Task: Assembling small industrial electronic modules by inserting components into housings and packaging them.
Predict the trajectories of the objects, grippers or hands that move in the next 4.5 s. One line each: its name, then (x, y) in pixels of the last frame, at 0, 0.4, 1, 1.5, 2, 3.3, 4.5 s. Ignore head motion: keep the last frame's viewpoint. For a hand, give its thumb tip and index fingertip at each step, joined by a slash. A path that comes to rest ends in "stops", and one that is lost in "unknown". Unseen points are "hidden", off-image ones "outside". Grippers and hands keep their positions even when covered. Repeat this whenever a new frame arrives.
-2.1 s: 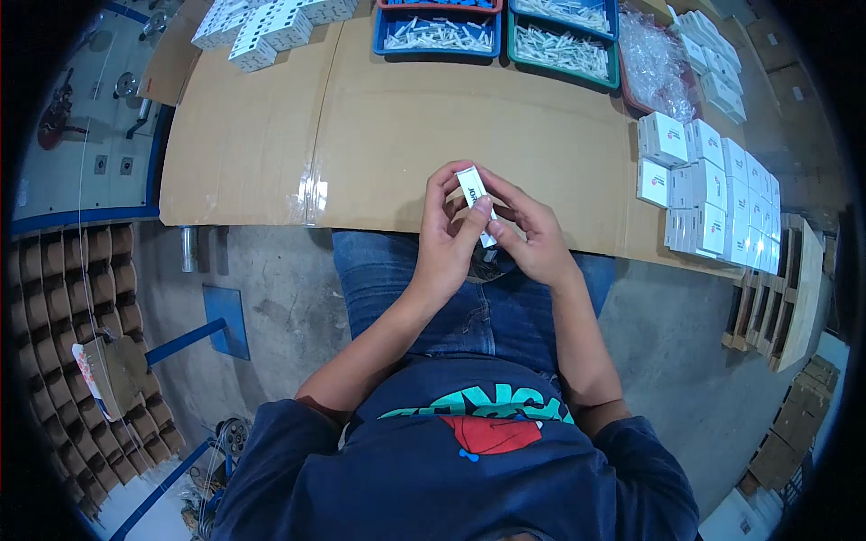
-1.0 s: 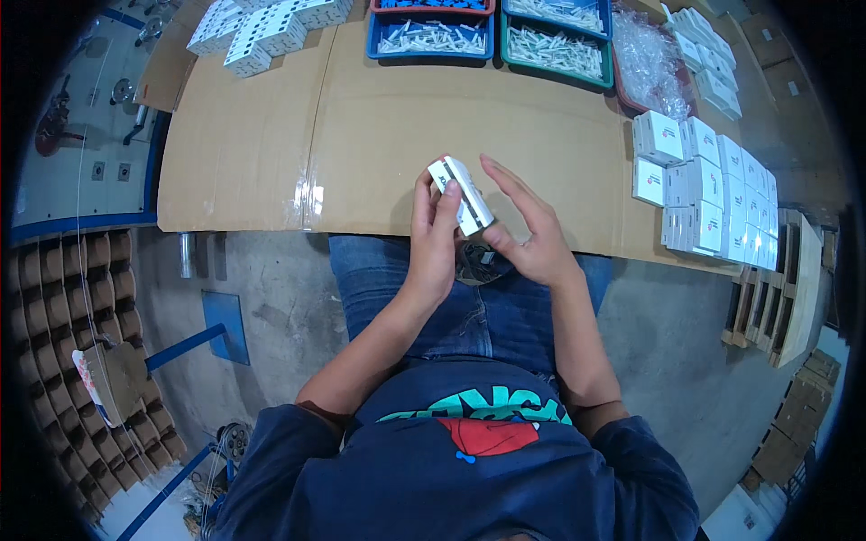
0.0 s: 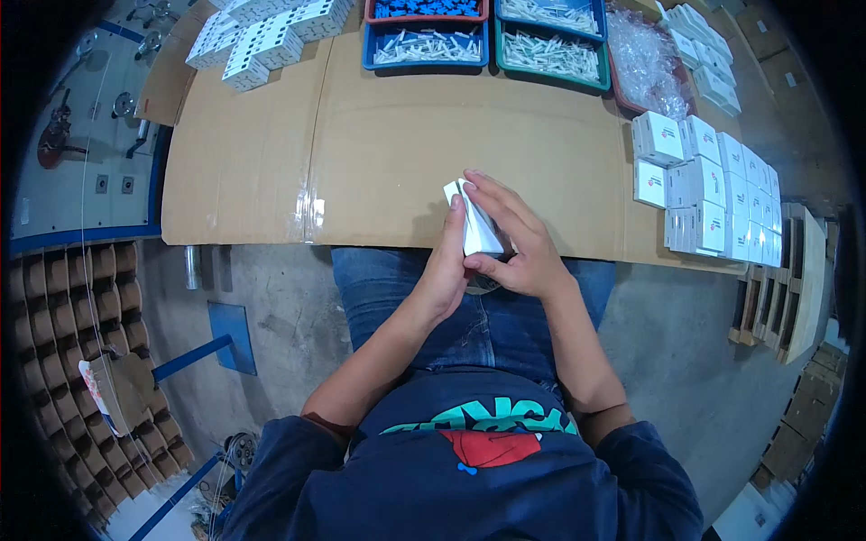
white square plastic module housing: (464, 216) (470, 211) (487, 226) (467, 216) (452, 197) (435, 161) (435, 161)
white square cover plate: (480, 223) (489, 224) (515, 204) (556, 184) (520, 186) (517, 172) (517, 172)
left hand: (451, 193)/(491, 196) (465, 202)/(495, 201) (460, 210)/(498, 204) (467, 215)/(455, 181) (456, 225)/(425, 164) (449, 200)/(407, 157) (443, 201)/(406, 160)
right hand: (464, 262)/(467, 188) (478, 250)/(469, 191) (537, 226)/(501, 173) (566, 183)/(554, 156) (531, 185)/(534, 154) (525, 203)/(535, 177) (523, 205)/(534, 178)

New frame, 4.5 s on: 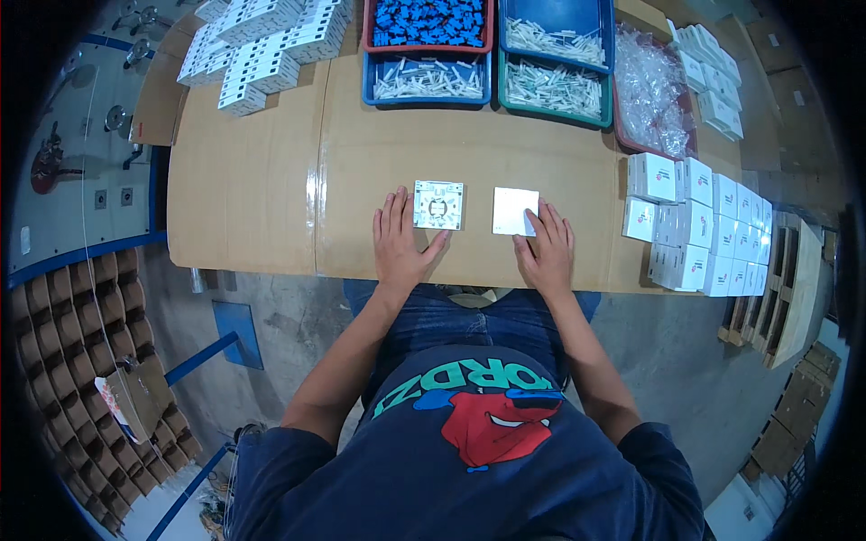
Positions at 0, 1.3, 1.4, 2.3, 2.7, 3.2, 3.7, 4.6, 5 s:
small clear plastic bag: hidden hidden hidden hidden (641, 126) (517, 200) (491, 205) (505, 214) (511, 211)
left hand: (445, 234)/(410, 195) (441, 230)/(407, 190) (440, 230)/(405, 190) (442, 236)/(403, 193) (432, 233)/(398, 198) (501, 194)/(507, 189) (481, 208)/(485, 202) (491, 222)/(483, 200) (499, 228)/(495, 208)
right hand: (520, 238)/(531, 213) (523, 236)/(546, 205) (537, 224)/(556, 198) (655, 112)/(662, 104) (634, 123)/(636, 111) (539, 218)/(540, 207) (507, 217)/(501, 215) (520, 211)/(511, 204) (533, 206)/(524, 201)

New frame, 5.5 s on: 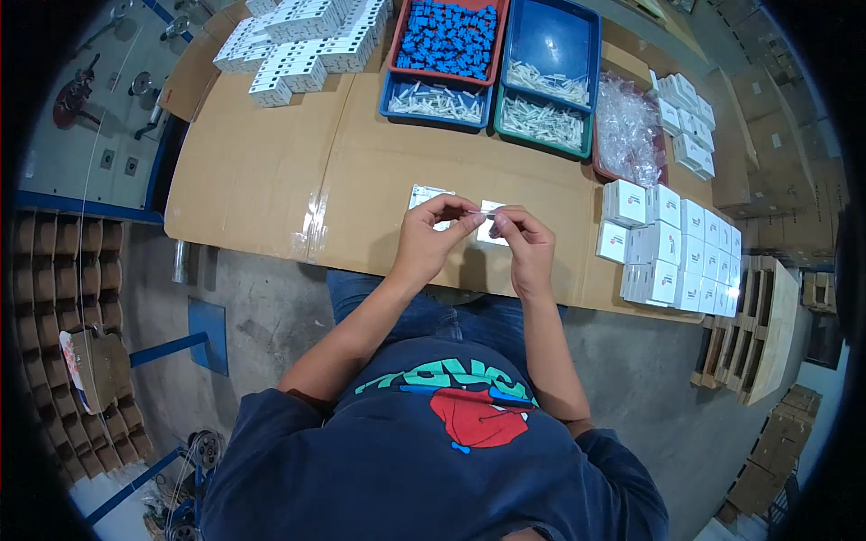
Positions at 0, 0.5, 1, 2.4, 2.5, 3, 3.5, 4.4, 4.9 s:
small clear plastic bag: (489, 220) (488, 237) (484, 229) (483, 233) (480, 233) (477, 243) (476, 246) (485, 235) (479, 237)
left hand: (479, 219)/(476, 210) (479, 210)/(472, 196) (478, 220)/(479, 220) (470, 214)/(475, 207) (470, 217)/(482, 217) (472, 228)/(472, 257) (473, 228)/(472, 261) (486, 257)/(492, 220) (486, 251)/(484, 222)
right hand: (497, 219)/(493, 217) (495, 228)/(497, 222) (483, 235)/(487, 226) (485, 244)/(483, 235) (487, 242)/(486, 234) (489, 244)/(490, 237) (491, 248)/(488, 246) (493, 235)/(491, 236) (500, 243)/(490, 236)

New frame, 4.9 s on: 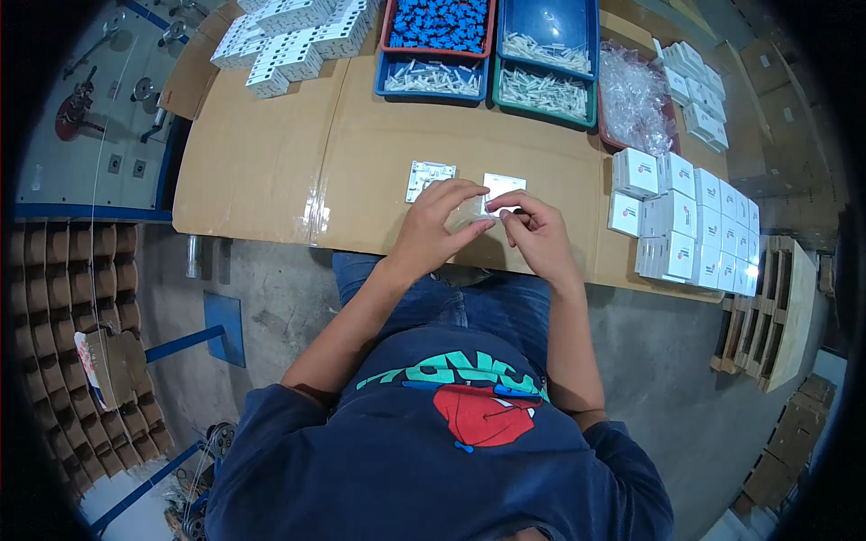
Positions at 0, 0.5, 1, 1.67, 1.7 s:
small clear plastic bag: (479, 210) (483, 212) (479, 221) (465, 225) (461, 226)
left hand: (487, 224)/(483, 194) (488, 230)/(485, 197) (488, 238)/(483, 206) (469, 235)/(469, 210) (469, 236)/(469, 212)

